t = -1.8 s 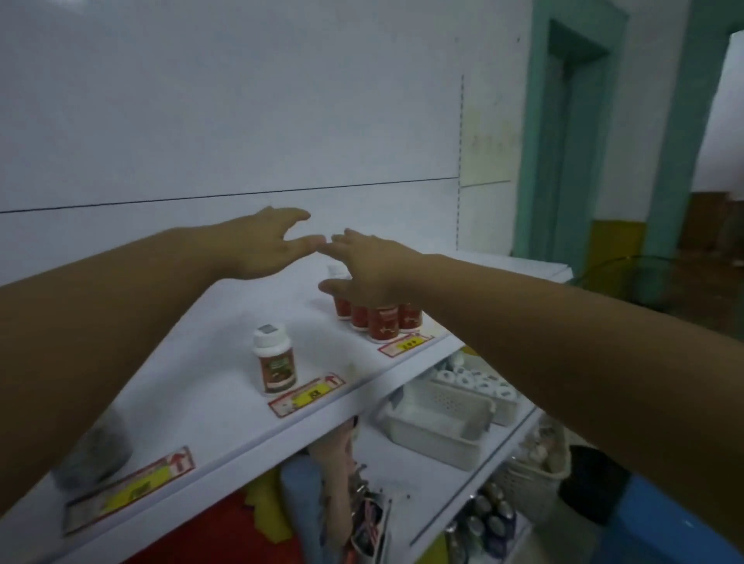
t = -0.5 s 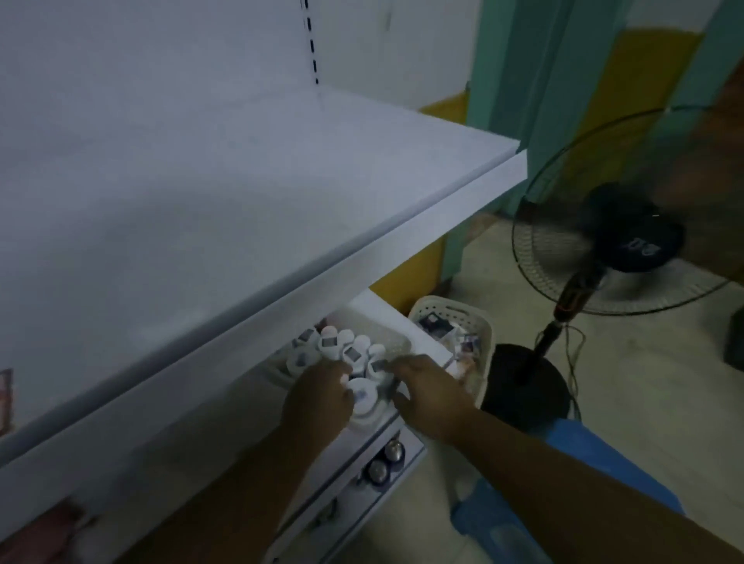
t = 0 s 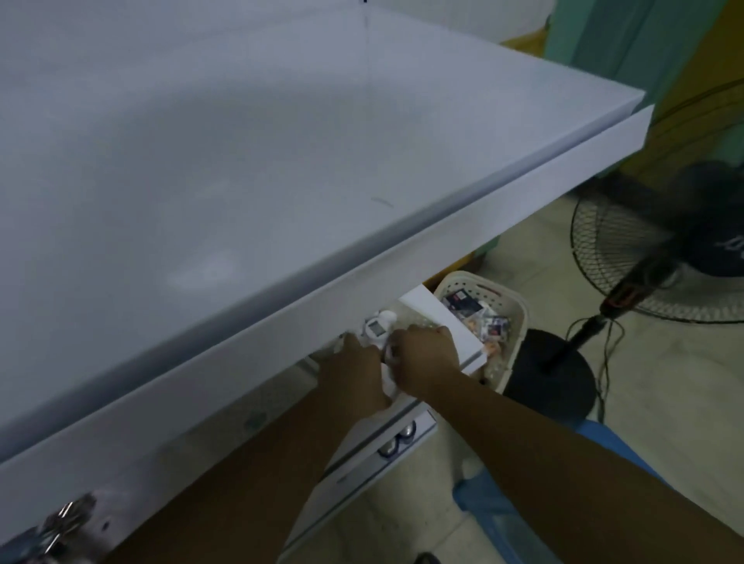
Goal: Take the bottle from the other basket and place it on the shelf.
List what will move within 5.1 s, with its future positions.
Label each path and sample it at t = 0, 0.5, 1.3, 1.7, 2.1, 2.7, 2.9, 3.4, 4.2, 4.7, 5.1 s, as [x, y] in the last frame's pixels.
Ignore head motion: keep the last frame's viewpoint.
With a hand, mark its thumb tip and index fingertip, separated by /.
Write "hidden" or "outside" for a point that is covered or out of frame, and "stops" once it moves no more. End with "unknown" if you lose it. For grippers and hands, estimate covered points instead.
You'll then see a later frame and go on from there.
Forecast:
white bottle with grey-print label: [387, 397] [397, 415] hidden hidden hidden hidden hidden hidden hidden hidden hidden
right hand: [395, 348]/[398, 347] [462, 380]/[469, 348] unknown

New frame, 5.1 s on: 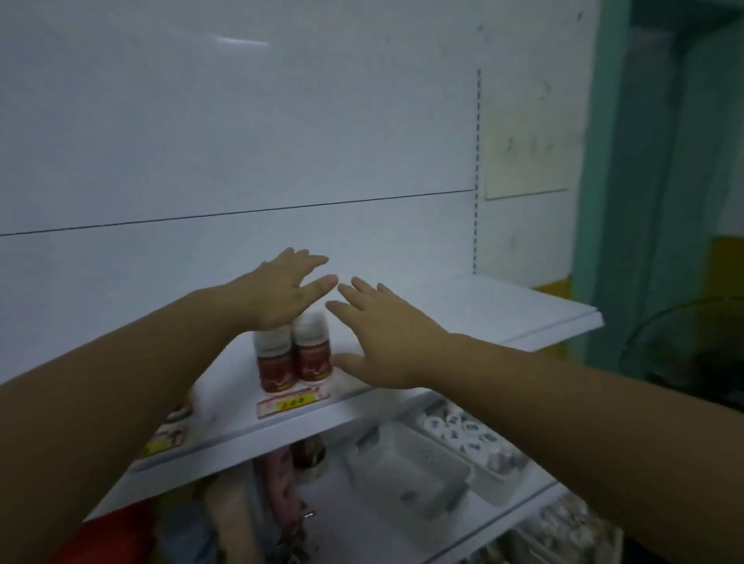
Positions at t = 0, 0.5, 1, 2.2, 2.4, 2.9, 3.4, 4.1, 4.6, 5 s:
white bottle with grey-print label: hidden hidden [484, 447] [536, 377] [456, 368] [327, 397] [87, 394] outside outside outside
white bottle with orange-green label: hidden hidden hidden [557, 346] [486, 337] [362, 361] [161, 345] [124, 350] [119, 381] [119, 381]
left hand: [334, 276]/[328, 253] [536, 448]/[540, 435] [480, 447]/[478, 440] [548, 367]/[509, 348] [446, 358]/[442, 330] [332, 345]/[307, 333] [103, 368]/[89, 330] outside outside outside
right hand: [329, 349]/[325, 291] [564, 429]/[551, 385] [528, 450]/[515, 431] [576, 334]/[535, 330] [485, 308]/[457, 313] [348, 329]/[308, 329] [139, 321]/[121, 313] [106, 346]/[101, 333] outside outside

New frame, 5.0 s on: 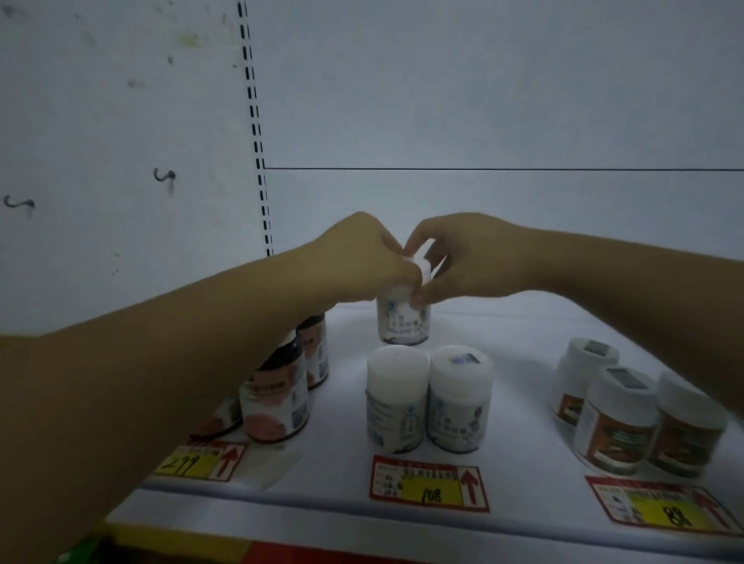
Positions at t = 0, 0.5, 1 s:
white bottle with grey-print label: [403, 302] [414, 337] [403, 339]
left hand: [422, 283]/[414, 274] [417, 337]/[406, 328] [499, 244]/[480, 214]
right hand: [407, 307]/[400, 261] [418, 342]/[401, 317] [531, 264]/[530, 217]

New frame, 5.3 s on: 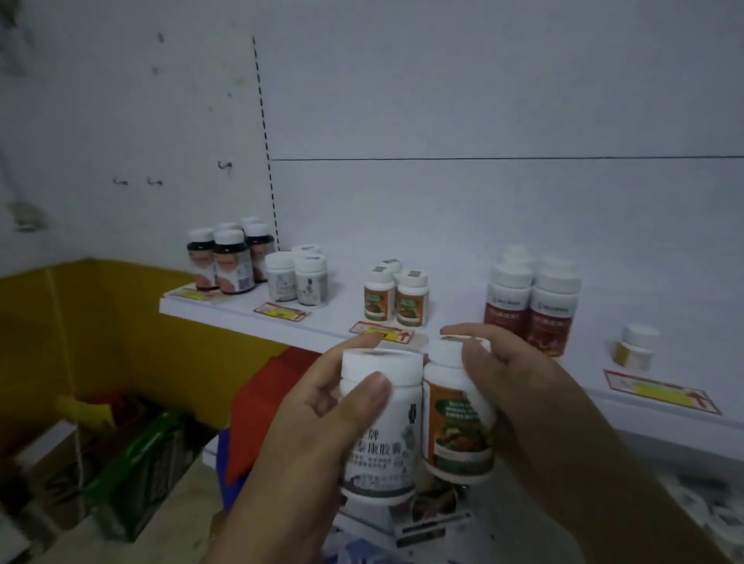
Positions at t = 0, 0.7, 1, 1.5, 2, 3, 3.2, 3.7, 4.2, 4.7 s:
white bottle with grey-print label: [380, 426] [323, 212] [331, 211] [322, 219] [333, 251] hidden hidden hidden hidden hidden
white bottle with orange-green label: [458, 409] [425, 236] [417, 276] stops
left hand: [400, 387]/[388, 333] [320, 192]/[327, 175] [327, 190]/[334, 178] [318, 216]/[324, 186] [294, 239]/[307, 242] [455, 219]/[464, 202] [597, 253]/[603, 227] outside outside [702, 522]/[689, 504]
right hand: [466, 363]/[423, 339] [409, 218]/[412, 206] [406, 264]/[410, 257] [307, 216]/[307, 189] [320, 252]/[323, 239] [454, 266]/[484, 231] [593, 328]/[631, 276] outside outside [723, 552]/[732, 506]

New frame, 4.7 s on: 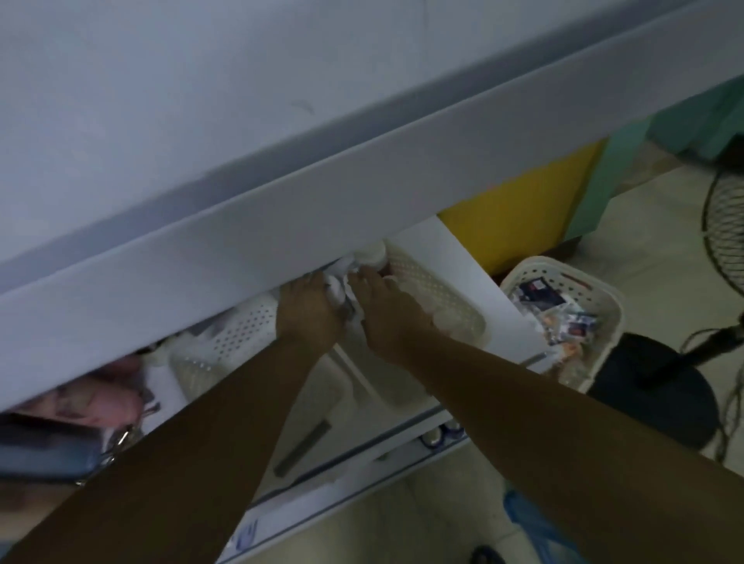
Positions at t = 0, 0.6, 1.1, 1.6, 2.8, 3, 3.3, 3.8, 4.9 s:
white bottle with grey-print label: [334, 291] [339, 309] hidden hidden hidden hidden hidden outside hidden
white bottle with orange-green label: [352, 291] [393, 293] hidden hidden hidden hidden hidden hidden hidden
left hand: [337, 306]/[328, 292] [366, 324]/[358, 291] unknown
right hand: [362, 318]/[357, 266] [379, 276]/[391, 269] unknown

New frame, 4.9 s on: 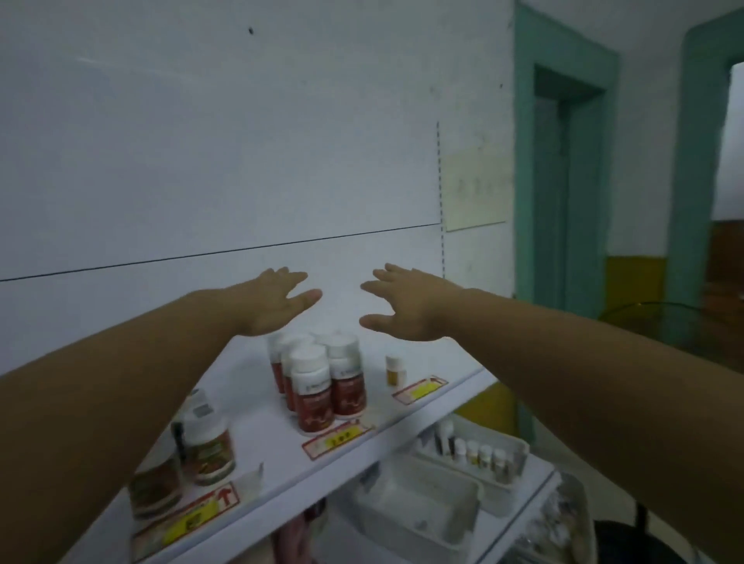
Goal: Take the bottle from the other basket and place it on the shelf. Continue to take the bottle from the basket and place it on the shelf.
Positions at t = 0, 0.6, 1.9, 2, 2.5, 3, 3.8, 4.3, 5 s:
small white bottle with yellow label: [486, 457] hidden hidden hidden [500, 439] [509, 390] [403, 356] [390, 303] [380, 365]
small white bottle with yellow label: [500, 463] hidden hidden hidden [522, 446] [519, 380] [424, 338] [422, 337] [401, 373]
left hand: [318, 293]/[306, 271] [605, 425]/[592, 391] [502, 462]/[495, 457] [498, 462]/[492, 458] [506, 435]/[500, 427] [512, 364]/[511, 362] [404, 338]/[393, 335] [411, 279]/[409, 276] [392, 349]/[384, 349]
right hand: [361, 316]/[361, 278] [631, 405]/[612, 363] unknown

